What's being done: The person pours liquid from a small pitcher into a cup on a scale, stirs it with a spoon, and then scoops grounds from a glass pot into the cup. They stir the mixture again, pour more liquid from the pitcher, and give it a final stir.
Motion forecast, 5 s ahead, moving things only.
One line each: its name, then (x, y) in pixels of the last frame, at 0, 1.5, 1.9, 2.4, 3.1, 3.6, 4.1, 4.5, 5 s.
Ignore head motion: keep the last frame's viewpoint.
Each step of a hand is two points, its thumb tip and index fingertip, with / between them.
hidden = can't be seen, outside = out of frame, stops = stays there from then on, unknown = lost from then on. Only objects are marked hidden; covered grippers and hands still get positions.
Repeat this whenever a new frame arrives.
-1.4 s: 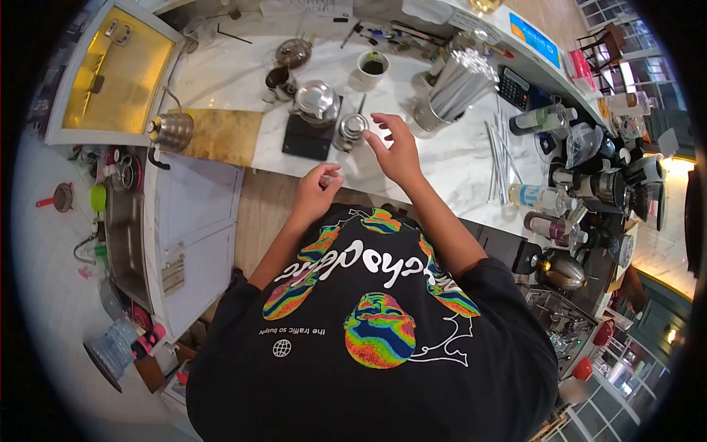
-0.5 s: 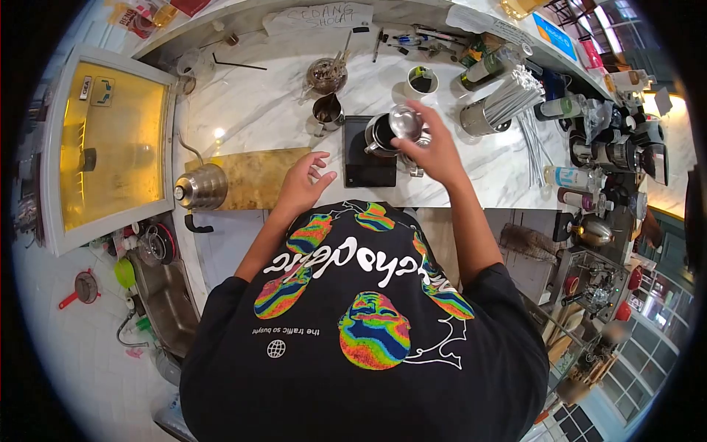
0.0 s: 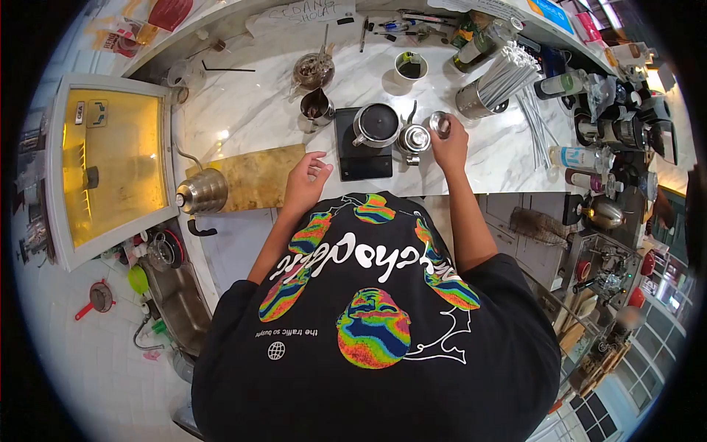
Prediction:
small steel gooseneck pitcher: (414, 140) (416, 142) (426, 147) (455, 141) (443, 131) (441, 125) (442, 131) (447, 126) (441, 120)
right hand: (429, 126)/(447, 110) (423, 149)/(413, 160) (438, 147)/(431, 163) (471, 144)/(477, 166) (451, 132)/(472, 143) (450, 129)/(474, 138) (451, 131)/(477, 142) (454, 129)/(477, 137) (449, 124)/(471, 132)

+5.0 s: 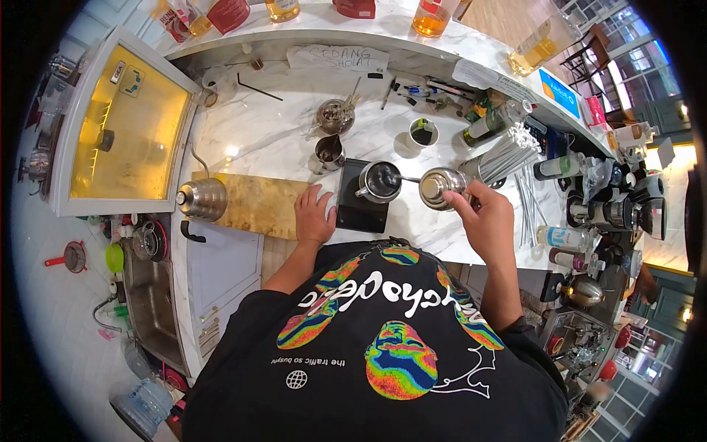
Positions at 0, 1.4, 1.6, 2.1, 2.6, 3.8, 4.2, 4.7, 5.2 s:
small steel gooseneck pitcher: (441, 188) (430, 191) (435, 184) (438, 196) (429, 215) (416, 200) stops
long metal bar spoon: (346, 108) (346, 108) (346, 108) (346, 108) (346, 108) (346, 108) (343, 113) (378, 154) (430, 224)
left hand: (333, 206)/(330, 192) (334, 207)/(330, 192) (334, 206)/(330, 191) (333, 207)/(330, 192) (334, 206)/(331, 191) (313, 190)/(311, 181) (296, 192)/(294, 182) (305, 198)/(303, 189) (324, 203)/(323, 192)
right hand: (446, 193)/(465, 203) (435, 197)/(452, 206) (439, 190)/(458, 202) (458, 194)/(457, 215) (442, 218)/(432, 231) (423, 135)/(434, 129) (343, 84)/(348, 90) (368, 138)/(366, 145) (455, 245)/(440, 236)

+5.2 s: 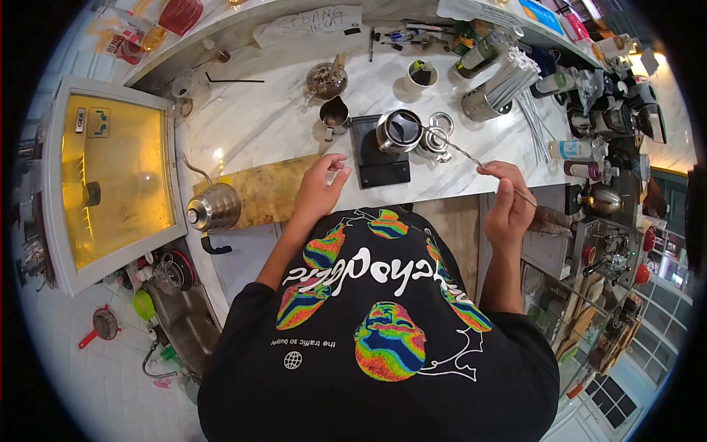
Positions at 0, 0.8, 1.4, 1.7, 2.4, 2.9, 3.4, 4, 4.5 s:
long metal bar spoon: (473, 159) (461, 156) (469, 146) (473, 145) (475, 143) (474, 144) (473, 143) (473, 135) (477, 136)
left hand: (347, 168)/(342, 157) (382, 141)/(379, 144) (380, 140)/(380, 148) stops
right hand: (504, 174)/(487, 169) (478, 162)/(475, 156) (480, 157)/(478, 151) (485, 154)/(481, 148) (488, 152)/(484, 146) (486, 153)/(483, 149) (484, 150)/(479, 146) (484, 141)/(479, 137) (488, 142)/(482, 140)

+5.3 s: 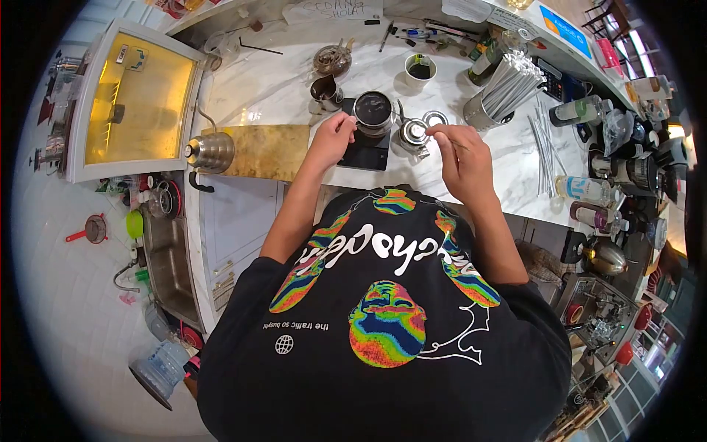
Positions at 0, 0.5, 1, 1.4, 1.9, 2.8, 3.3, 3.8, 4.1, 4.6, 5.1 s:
long metal bar spoon: (416, 125) (408, 135) (399, 140) (395, 146) (394, 148) (392, 146) (390, 148) (390, 149) (395, 143) (394, 146) (390, 143)
right hand: (437, 133)/(430, 129) (424, 145)/(419, 141) (409, 156)/(409, 149) (404, 162)/(403, 154) (406, 165)/(405, 154) (406, 164)/(404, 154) (406, 166)/(402, 155) (406, 163)/(404, 156) (414, 160)/(411, 151) (412, 161)/(408, 153) (408, 157)/(403, 151)

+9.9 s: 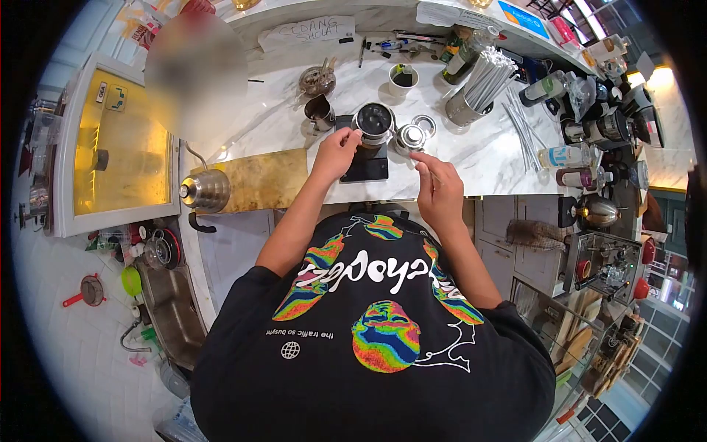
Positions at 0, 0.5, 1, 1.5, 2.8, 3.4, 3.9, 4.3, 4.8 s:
long metal bar spoon: (407, 148) (409, 150) (409, 152) (407, 152) (408, 146) (406, 142) (415, 134) (418, 132) (415, 125)
right hand: (419, 163)/(415, 155) (423, 163)/(420, 156) (424, 166)/(420, 158) (422, 166)/(418, 159) (425, 155)/(420, 149) (419, 154)/(415, 147) (410, 132)/(408, 124) (418, 132)/(414, 124) (406, 125)/(404, 116)

